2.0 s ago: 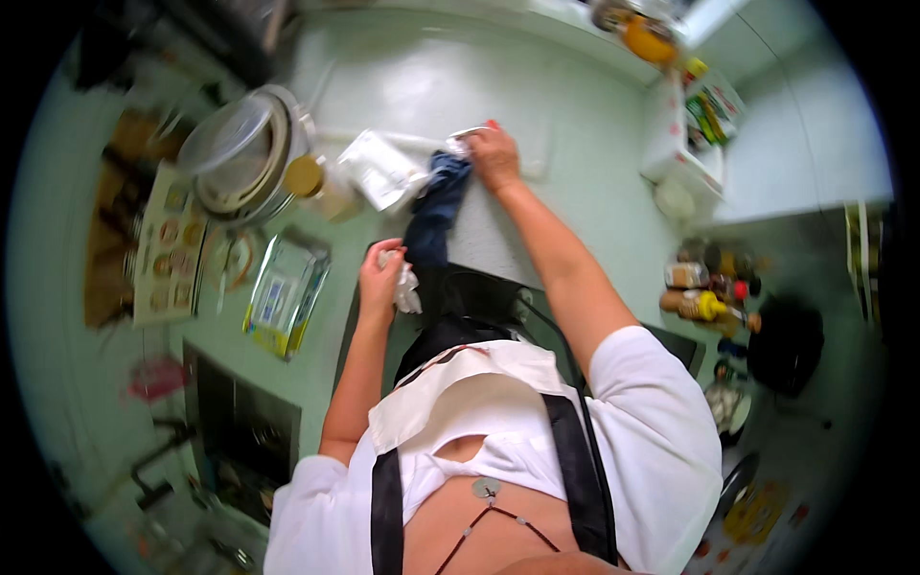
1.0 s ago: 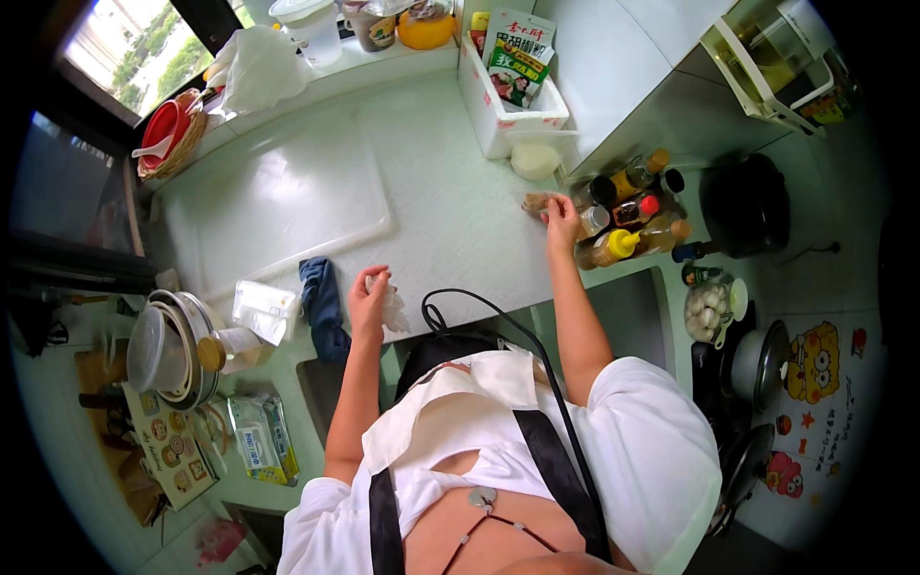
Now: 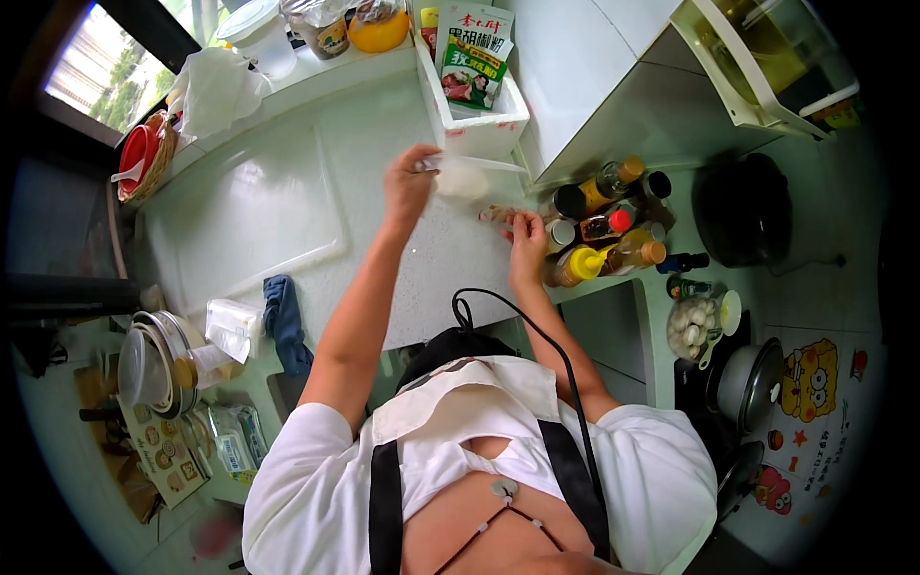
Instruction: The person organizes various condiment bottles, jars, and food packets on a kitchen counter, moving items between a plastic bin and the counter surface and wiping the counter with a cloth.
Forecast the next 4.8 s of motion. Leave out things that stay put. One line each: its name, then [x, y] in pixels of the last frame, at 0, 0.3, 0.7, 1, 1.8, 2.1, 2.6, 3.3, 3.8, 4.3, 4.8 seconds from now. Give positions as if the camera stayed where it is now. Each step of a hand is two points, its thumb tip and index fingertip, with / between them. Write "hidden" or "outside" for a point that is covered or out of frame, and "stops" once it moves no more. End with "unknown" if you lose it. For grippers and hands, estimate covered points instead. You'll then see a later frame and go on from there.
small clear packet of brown spice: [497, 216] [494, 186] [501, 158] stops
clear zip bag of white powder: [463, 177] [386, 211] [374, 217] [379, 217] [405, 208] [410, 190] [350, 133] [296, 63] stops
crumpled white tissue: [428, 194] [368, 237] [356, 247] [362, 247] [362, 236] [353, 254] [328, 259] [307, 254] [312, 241] [314, 270] [310, 315]
left hand: [431, 171]/[435, 154] [361, 205]/[361, 194] [349, 212]/[349, 206] [355, 209]/[356, 205] [363, 192]/[365, 187] [341, 212]/[340, 206] [311, 225]/[311, 222] [291, 222]/[293, 219] [300, 211]/[303, 208] [298, 234]/[299, 230] [289, 283]/[290, 279]
right hand: [518, 215]/[514, 216] [515, 180]/[511, 180] [512, 153]/[525, 149] [489, 181]/[507, 164] [434, 194]/[433, 187] [430, 170]/[430, 170] [368, 106]/[366, 113] [295, 64]/[298, 85] [294, 58]/[291, 78] [301, 78]/[300, 90] [348, 211]/[360, 192]

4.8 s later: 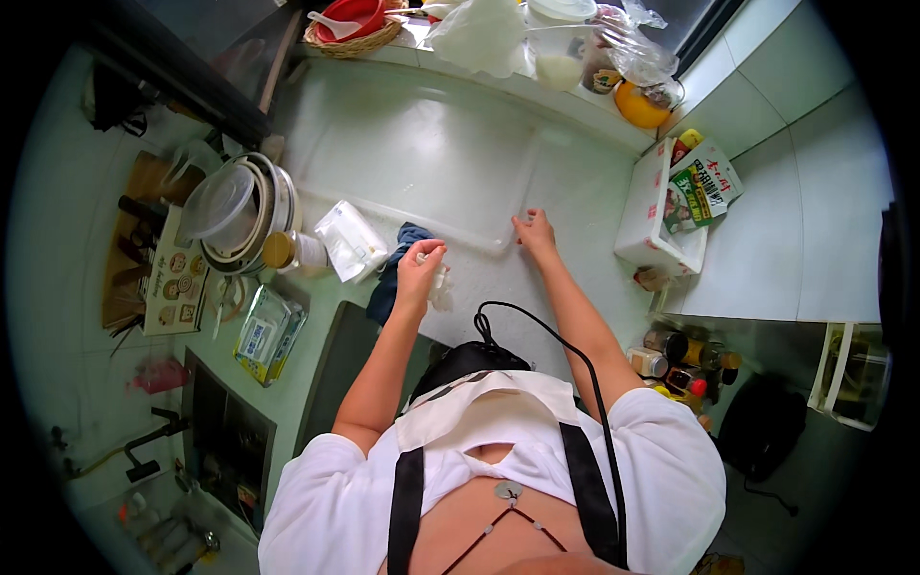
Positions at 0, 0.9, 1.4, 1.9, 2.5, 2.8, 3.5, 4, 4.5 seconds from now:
crumpled white tissue: [440, 286] [461, 296] [475, 269] [463, 280] [366, 327] [361, 328] [414, 317] [418, 315] [463, 295]
blue cloth: [394, 270] [394, 270] [394, 270] [394, 270] [402, 278] [409, 275] [588, 338] [510, 306] [590, 335]
large translucent plastic tray: [417, 158] [509, 185] stops
left hand: [443, 248]/[443, 243] [466, 262]/[463, 253] [479, 233]/[465, 222] [465, 248]/[464, 239] [345, 298]/[350, 295] [341, 301]/[343, 298] [407, 285]/[408, 277] [414, 283]/[415, 276] [462, 274]/[459, 257]
right hand: [514, 219]/[530, 210] [564, 271]/[577, 246] [562, 272]/[575, 259] [556, 275]/[561, 260] [409, 276]/[422, 235] [408, 280]/[422, 246] [593, 349]/[609, 333] [516, 336]/[514, 318] [599, 342]/[603, 325]

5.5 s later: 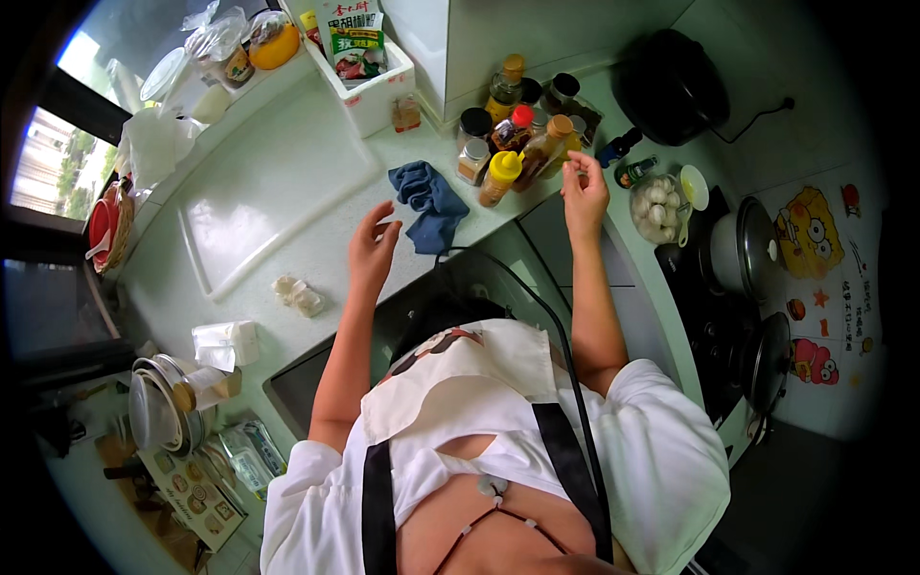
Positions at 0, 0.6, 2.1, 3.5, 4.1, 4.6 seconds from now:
clear bottle with yellow label and tan cap: [543, 149] [542, 148] [306, 160] [294, 72] stops
left hand: [395, 223]/[388, 203] [477, 175]/[470, 159] [311, 192]/[309, 183] [290, 163]/[292, 157] [348, 161]/[349, 153] [394, 170]/[392, 160]
right hand: [565, 166]/[569, 156] [540, 142]/[547, 120] [296, 119]/[289, 97] [314, 92]/[309, 78] [535, 88]/[539, 80] [520, 133]/[516, 104]

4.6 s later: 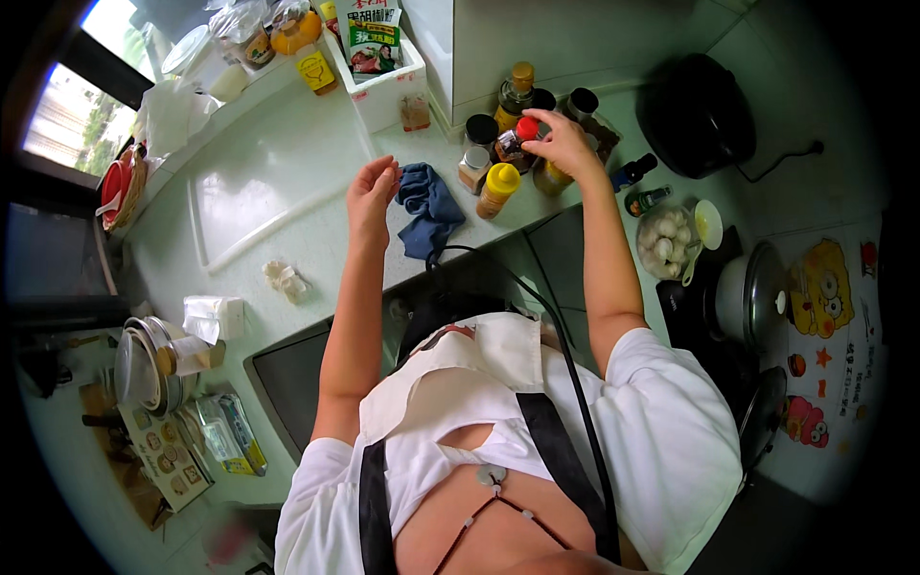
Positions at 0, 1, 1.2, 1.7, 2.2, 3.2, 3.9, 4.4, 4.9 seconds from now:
dark sauce bottle with red cap: [516, 142] [481, 99] [387, 93] [317, 96] [314, 89] [313, 80] stops
yellow jar with wide yellow lid: [552, 177] [552, 177] [552, 177] [552, 177] [552, 177] [552, 177] [561, 167] [564, 174] [577, 170]
left hand: [390, 170]/[391, 160] [398, 160]/[400, 151] [357, 161]/[360, 153] [320, 124]/[315, 111] [325, 127]/[317, 118] [419, 186]/[422, 175] [486, 204]/[478, 178] [510, 202]/[493, 167] [505, 208]/[491, 176]
right hand: [527, 146]/[527, 115] [495, 80]/[495, 50] [412, 71]/[411, 40] [315, 87]/[315, 70] [316, 77]/[316, 55] [480, 189]/[476, 182] [559, 183]/[588, 149] [555, 181]/[591, 154] [578, 179]/[612, 140]

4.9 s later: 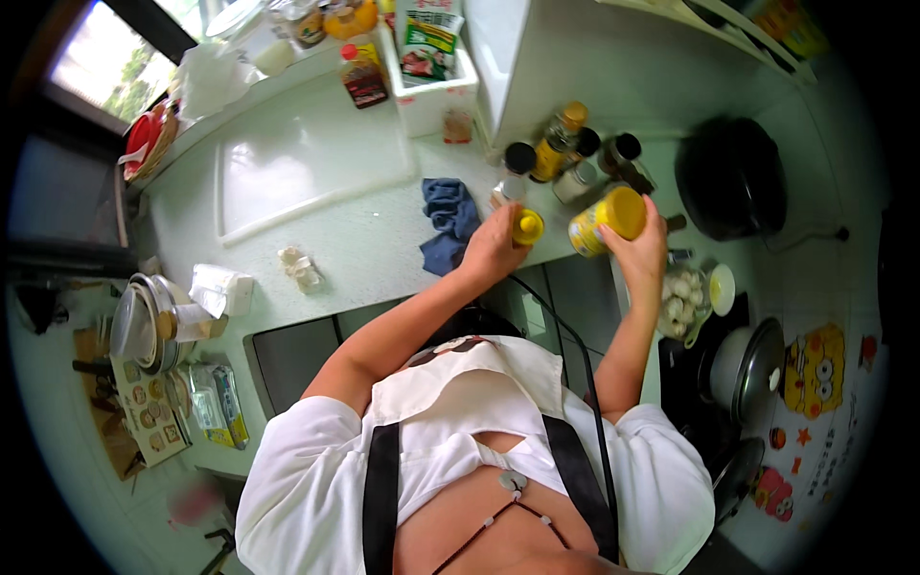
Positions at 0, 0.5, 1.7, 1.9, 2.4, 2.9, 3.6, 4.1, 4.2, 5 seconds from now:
squeeze bottle with yellow nozzle cap: [523, 227] [363, 173] [366, 123] [366, 128] [377, 121] stops
yellow jar with wide yellow lid: [607, 220] [487, 159] [362, 95] stops
silver-lidded shaker of tan spice: [507, 193] [507, 193] [507, 193] [507, 193] [507, 193] [507, 193] [507, 191] [500, 194] [492, 198] [298, 176]
silver-lidded shaker of pale seasoning: [614, 198] [614, 198] [614, 198] [614, 198] [614, 198] [614, 198] [607, 197] [588, 213] [585, 213] [320, 172]
left hand: [529, 242]/[522, 208] [384, 182]/[359, 157] [388, 131]/[369, 106] [379, 148]/[354, 116] [385, 146]/[369, 134] [389, 164]/[364, 150] [510, 211]/[498, 172] [504, 204]/[498, 178] [495, 205]/[488, 180] [305, 180]/[295, 162]
right hand: [606, 228]/[646, 195] [498, 180]/[531, 116] [404, 168]/[412, 139] [405, 171]/[411, 151] [439, 202]/[436, 187] [498, 219]/[492, 210] [611, 192]/[628, 174] [588, 207]/[600, 189] [586, 209]/[598, 190] [326, 181]/[327, 157]

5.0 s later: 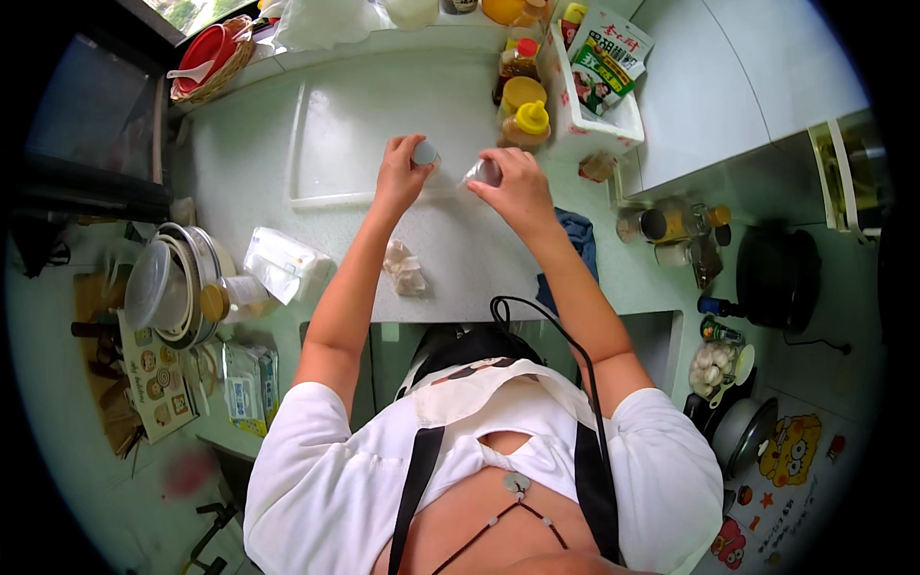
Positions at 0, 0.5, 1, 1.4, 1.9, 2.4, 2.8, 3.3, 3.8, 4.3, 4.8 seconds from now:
silver-lidded shaker of tan spice: [423, 158] [443, 120] [446, 120] [443, 112] [445, 81] [448, 69] [438, 66] [449, 59] stops
silver-lidded shaker of pale seasoning: [480, 175] [465, 135] [470, 139] [470, 114] [472, 74] [475, 61] stops
left hand: [430, 165]/[423, 141] [443, 120]/[444, 95] [433, 144]/[418, 121] [440, 130]/[430, 111] [443, 105]/[437, 86] [445, 87]/[431, 62] [451, 87]/[433, 68] [456, 88]/[440, 73] [449, 105]/[440, 91] [486, 198]/[488, 186] [587, 253]/[591, 244]
right hand: [477, 185]/[487, 158] [465, 142]/[476, 121] [470, 158]/[502, 123] [459, 131]/[489, 112] [468, 103]/[479, 87] [481, 91]/[492, 78] [470, 87]/[491, 76] [476, 89]/[495, 77] [468, 98]/[477, 86] [534, 199]/[522, 187] [652, 289]/[647, 276]

